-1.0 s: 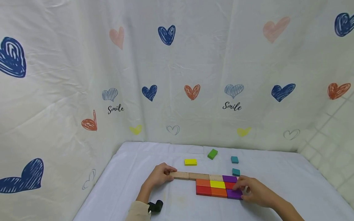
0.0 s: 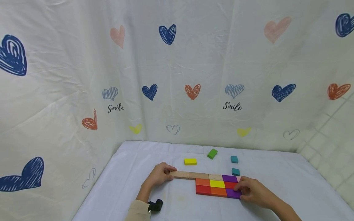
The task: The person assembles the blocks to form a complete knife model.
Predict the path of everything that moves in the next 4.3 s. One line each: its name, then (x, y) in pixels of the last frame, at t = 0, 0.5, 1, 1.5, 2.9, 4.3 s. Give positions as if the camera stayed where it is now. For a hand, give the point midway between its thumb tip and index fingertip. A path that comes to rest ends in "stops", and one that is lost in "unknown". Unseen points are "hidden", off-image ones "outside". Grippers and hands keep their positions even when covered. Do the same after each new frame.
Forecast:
green rectangular block: (212, 153) (212, 153) (212, 153) (212, 153) (208, 161) (214, 166)
right hand: (242, 197) (241, 195) (231, 172) (221, 155) (216, 162) (223, 169)

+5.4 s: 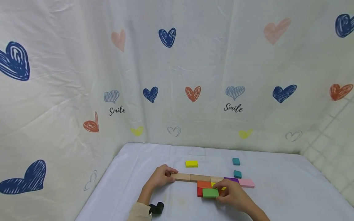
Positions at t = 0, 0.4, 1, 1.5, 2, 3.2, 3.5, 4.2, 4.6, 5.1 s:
green rectangular block: (210, 193) (208, 197) (207, 200) stops
right hand: (219, 196) (216, 199) (215, 202) (215, 204) (214, 204) (211, 168) (202, 163) (198, 164) (199, 165) (204, 166)

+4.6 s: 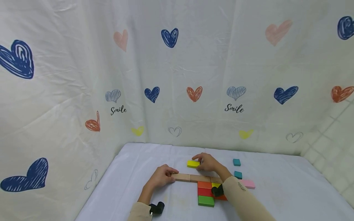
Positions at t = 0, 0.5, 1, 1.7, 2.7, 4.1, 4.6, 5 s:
yellow rectangular block: (194, 164) (199, 164) (210, 170) (224, 182) (224, 202) stops
right hand: (200, 165) (204, 166) (215, 172) (229, 185) (230, 204) (231, 205) (230, 205) (233, 199)

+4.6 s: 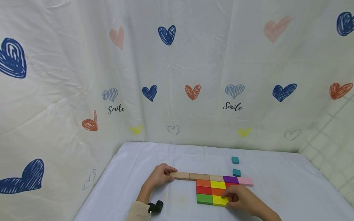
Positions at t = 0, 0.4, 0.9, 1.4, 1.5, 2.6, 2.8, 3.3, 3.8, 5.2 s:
small teal square block: (237, 173) (237, 173) (237, 173) (236, 173) (236, 172) (241, 168) (244, 170) (249, 180) (248, 187) (246, 189)
right hand: (228, 203) (231, 197) (245, 175) (242, 172) (242, 172) (245, 170) (248, 172) (253, 182) (251, 188) (252, 191)

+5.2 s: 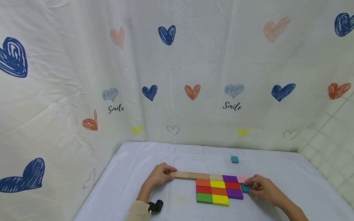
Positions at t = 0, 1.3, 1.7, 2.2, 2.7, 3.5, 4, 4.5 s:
small teal square block: (235, 160) (235, 160) (235, 160) (235, 160) (236, 161) (237, 164) (239, 173) (240, 189)
right hand: (251, 190) (250, 181) (244, 162) (240, 160) (240, 161) (241, 165) (243, 175) (243, 190)

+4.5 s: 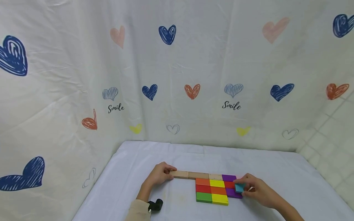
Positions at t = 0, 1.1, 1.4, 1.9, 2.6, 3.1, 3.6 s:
small teal square block: (240, 188) (233, 201) stops
right hand: (242, 189) (238, 203) stops

